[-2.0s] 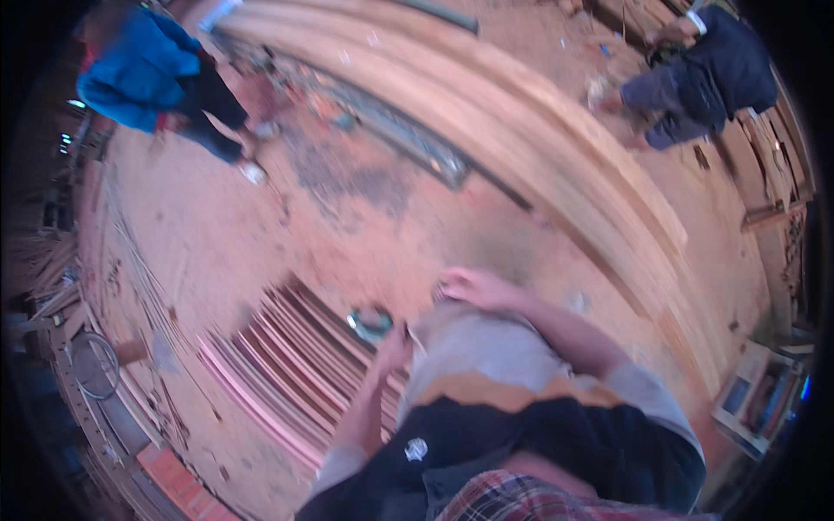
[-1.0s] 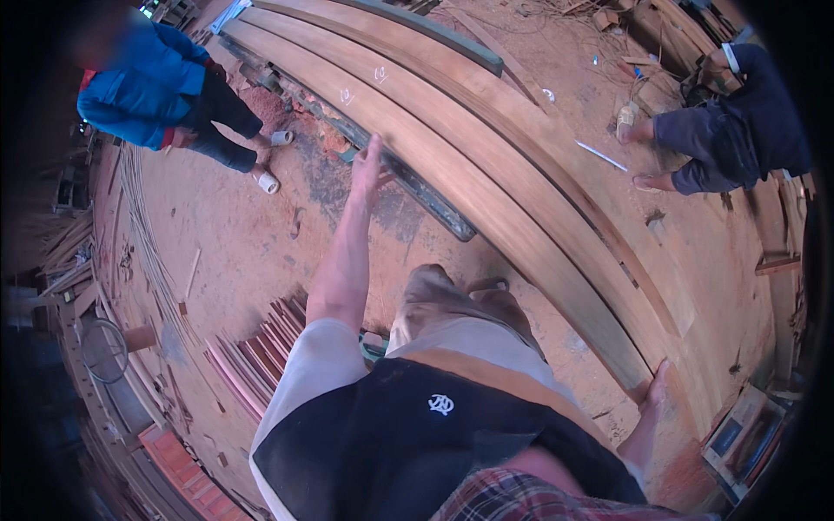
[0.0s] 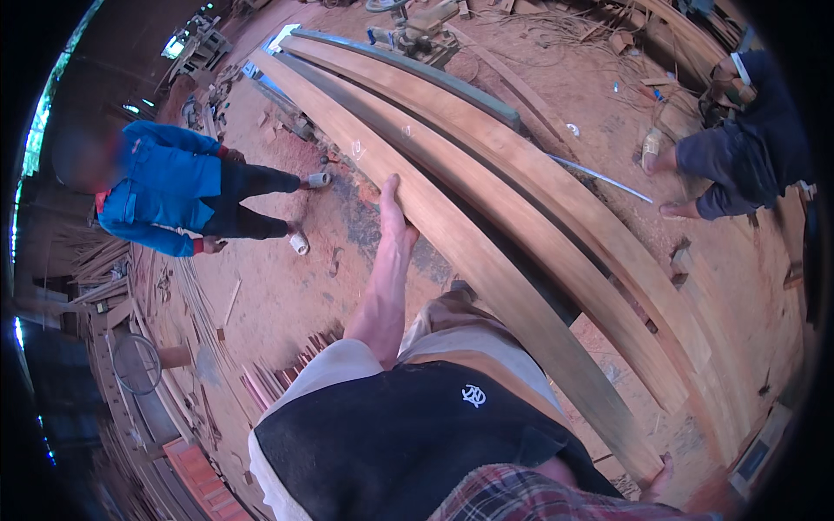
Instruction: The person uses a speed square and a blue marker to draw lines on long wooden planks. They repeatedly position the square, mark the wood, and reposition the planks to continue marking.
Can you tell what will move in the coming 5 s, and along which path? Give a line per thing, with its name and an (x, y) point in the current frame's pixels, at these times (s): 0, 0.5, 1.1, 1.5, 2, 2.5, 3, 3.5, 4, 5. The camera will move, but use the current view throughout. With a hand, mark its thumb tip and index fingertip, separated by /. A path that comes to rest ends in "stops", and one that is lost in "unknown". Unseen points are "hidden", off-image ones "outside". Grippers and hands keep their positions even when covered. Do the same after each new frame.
long wooden plank with chalk mark: (437, 221) (476, 184) (488, 163) stops
left hand: (395, 174)/(408, 170) (418, 144)/(400, 157) (444, 262)/(440, 256) (369, 251)/(371, 249) (323, 146)/(332, 153) (317, 94)/(329, 107) (261, 78)/(261, 79) (267, 74)/(269, 72) (240, 73)/(245, 68) (267, 71)/(275, 77)
right hand: (668, 455)/(658, 459) (713, 406)/(713, 409) (516, 234)/(543, 179) (440, 169)/(452, 122) (456, 178)/(466, 130) (425, 136)/(453, 93) (293, 95)/(300, 75) (252, 104)/(254, 92) (257, 82)/(257, 63) (244, 24)/(253, 11)

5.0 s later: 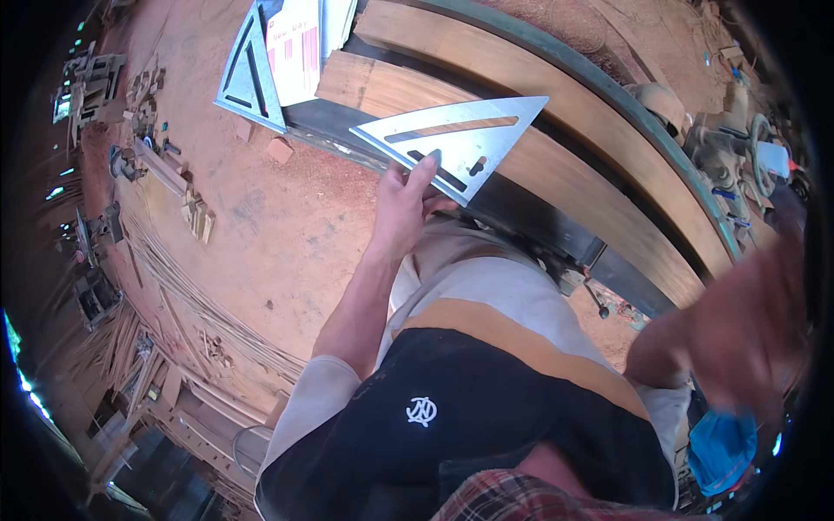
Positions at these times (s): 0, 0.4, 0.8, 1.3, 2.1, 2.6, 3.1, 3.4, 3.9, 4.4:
long wooden plank with chalk mark: (560, 180) (560, 180) (523, 172) (545, 232) (563, 232) (590, 229) (590, 229) (590, 229) (590, 229) (607, 231)
metal speed square: (459, 141) (450, 109) (467, 97) (502, 134) (508, 123) (488, 126) (490, 133) (503, 138) (491, 123) (583, 185)
blue marker pen: hidden (804, 202) (568, 132) (587, 150) (612, 130) (509, 68) (468, 68) (437, 70) (637, 130) (691, 247)
left hand: (431, 152)/(437, 151) (422, 132)/(424, 149) (435, 138)/(436, 157) (456, 175)/(469, 199) (458, 163)/(468, 193) (467, 164)/(472, 190) (473, 162)/(477, 187) (469, 158)/(474, 183) (429, 137)/(440, 160) (518, 196)/(518, 219)
right hand: (716, 298)/(754, 197) (776, 189)/(769, 149) (551, 153)/(554, 127) (552, 170)/(574, 140) (581, 141)/(613, 122) (490, 78)/(479, 71) (450, 82)/(452, 88) (427, 83)/(436, 93) (607, 126)/(618, 112) (658, 246)/(683, 229)

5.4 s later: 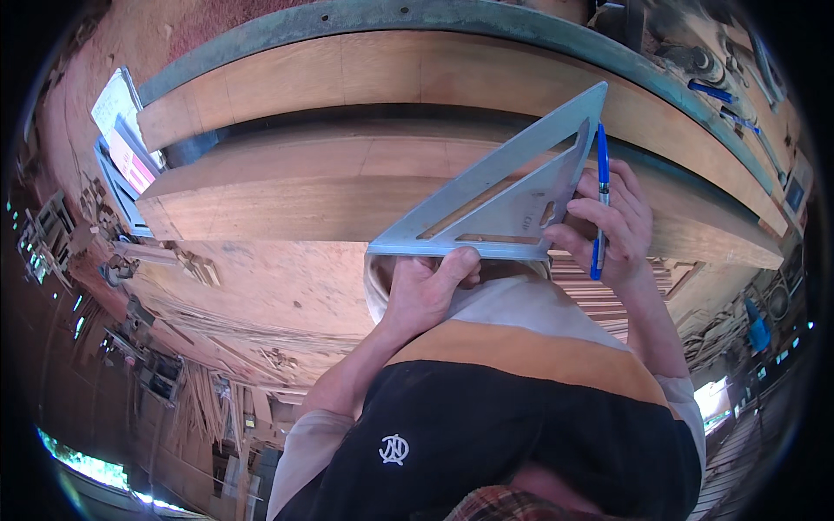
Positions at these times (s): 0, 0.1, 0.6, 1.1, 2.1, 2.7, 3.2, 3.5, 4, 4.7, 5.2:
long wooden plank with chalk mark: (417, 193) (419, 193) (416, 192) (392, 197) (392, 197) (392, 197) (413, 190) (407, 192) (411, 192) (421, 188) (414, 156)
metal speed square: (511, 198) (512, 198) (510, 198) (511, 198) (496, 185) (305, 243) (303, 186) (306, 190) (304, 186) (312, 184) (308, 180)
blue marker pen: (601, 202) (600, 202) (599, 203) (655, 225) (539, 98) (549, 266) (466, 240) (464, 250) (466, 251) (472, 252) (457, 237)
left hand: (471, 246)/(475, 251) (470, 246)/(475, 250) (468, 247)/(473, 248) (470, 244)/(473, 243) (470, 221)/(478, 226) (311, 286)/(297, 294) (341, 243)/(351, 236) (358, 260)/(365, 254) (365, 259)/(371, 245) (366, 257)/(377, 244) (370, 245)/(374, 240)
right hand: (547, 235)/(576, 203) (548, 235)/(577, 203) (549, 235)/(576, 203) (612, 236)/(602, 195) (503, 133)/(501, 113) (504, 272)/(512, 254) (447, 262)/(440, 249) (450, 259)/(444, 259) (452, 262)/(446, 262) (454, 264)/(454, 264) (420, 231)/(405, 201)

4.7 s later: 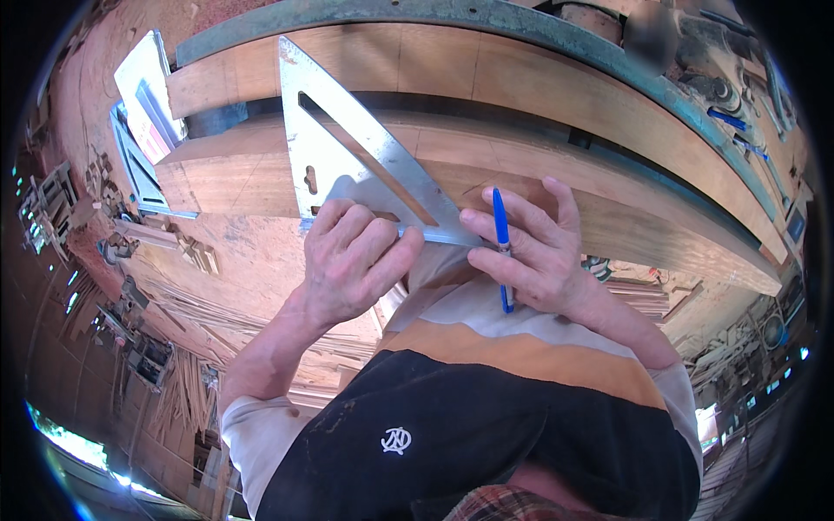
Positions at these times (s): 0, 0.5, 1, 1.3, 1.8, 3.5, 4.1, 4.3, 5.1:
long wooden plank with chalk mark: (453, 185) (452, 152) (452, 152) (452, 152) (452, 152) (452, 152) (452, 152) (752, 274) (746, 267)
metal speed square: (349, 167) (348, 162) (348, 159) (353, 159) (379, 154) (719, 226) (720, 233) (711, 217) (699, 216)
blue marker pen: (503, 250) (499, 231) (506, 222) (531, 236) (667, 305) hidden (766, 317) (750, 284) (750, 267)
left hand: (396, 247)/(411, 234) (402, 234)/(409, 230) (404, 226)/(411, 225) (396, 216)/(409, 217) (409, 207)/(426, 208) (700, 238)/(708, 236) (694, 250)/(713, 247) (678, 243)/(699, 238) (681, 235)/(688, 223)
right hand: (484, 261)/(485, 260) (461, 223)/(453, 190) (461, 201)/(449, 188) (497, 227)/(495, 217) (661, 294)/(676, 273) (716, 413)/(725, 408) (759, 307)/(767, 295) (742, 285)/(754, 275) (741, 272)/(753, 265)

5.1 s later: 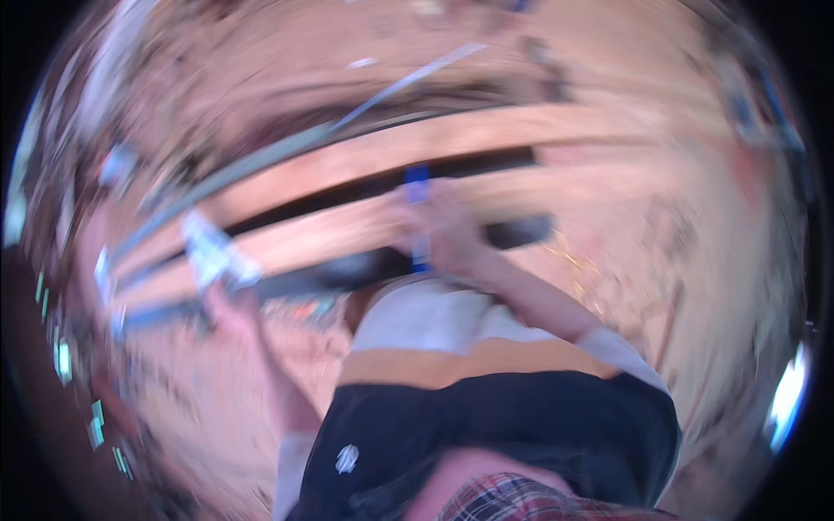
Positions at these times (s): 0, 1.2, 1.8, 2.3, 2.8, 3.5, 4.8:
long wooden plank with chalk mark: (358, 232) (338, 255) (342, 283) (358, 282) (315, 295) (328, 291) (318, 283)
metal speed square: (215, 254) (229, 272) (244, 272) (261, 271) (195, 286) (245, 274) (244, 274)
blue marker pen: (418, 219) (429, 232) (389, 235) (406, 237) (387, 220) (323, 277) (304, 280)
left hand: (245, 276)/(230, 263) (249, 304)/(244, 297) (281, 307)/(280, 300) (286, 307)/(279, 300) (214, 315)/(207, 306) (271, 308)/(271, 297) (256, 293)/(270, 297)
right hand: (403, 242)/(398, 212) (405, 244)/(399, 215) (369, 262)/(355, 236) (384, 263)/(373, 237) (370, 246)/(358, 220) (322, 291)/(302, 286) (306, 292)/(285, 290)

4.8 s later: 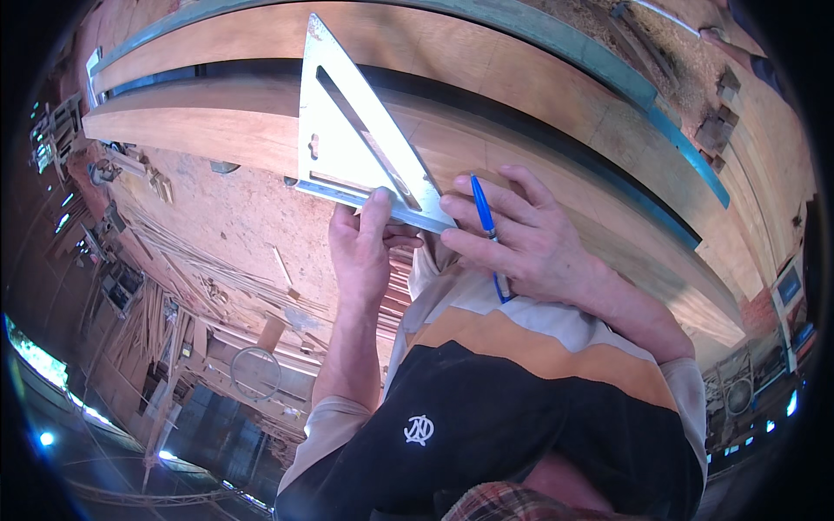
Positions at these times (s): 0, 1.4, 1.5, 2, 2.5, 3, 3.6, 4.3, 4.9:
long wooden plank with chalk mark: (443, 176) (447, 186) (447, 185) (444, 168) (444, 168) (444, 168) (546, 203) (567, 215) (591, 228)
metal speed square: (354, 141) (357, 150) (357, 150) (353, 143) (354, 138) (364, 155) (496, 175) (519, 184) (519, 182)
blue marker pen: (490, 238) (497, 246) (497, 246) (476, 209) (484, 232) (508, 278) (595, 293) (599, 292) (613, 285)
left hand: (376, 189)/(386, 189) (383, 200)/(385, 197) (383, 200)/(386, 197) (379, 186)/(383, 184) (382, 185)/(388, 182) (346, 196)/(329, 196) (468, 237)/(484, 236) (508, 250)/(517, 250) (506, 247)/(518, 249)
right hand: (479, 249)/(454, 236) (485, 261)/(467, 250) (485, 261)/(467, 250) (448, 206)/(443, 169) (442, 202)/(438, 185) (474, 254)/(476, 237) (566, 288)/(584, 279) (574, 280)/(586, 283) (590, 265)/(604, 248)

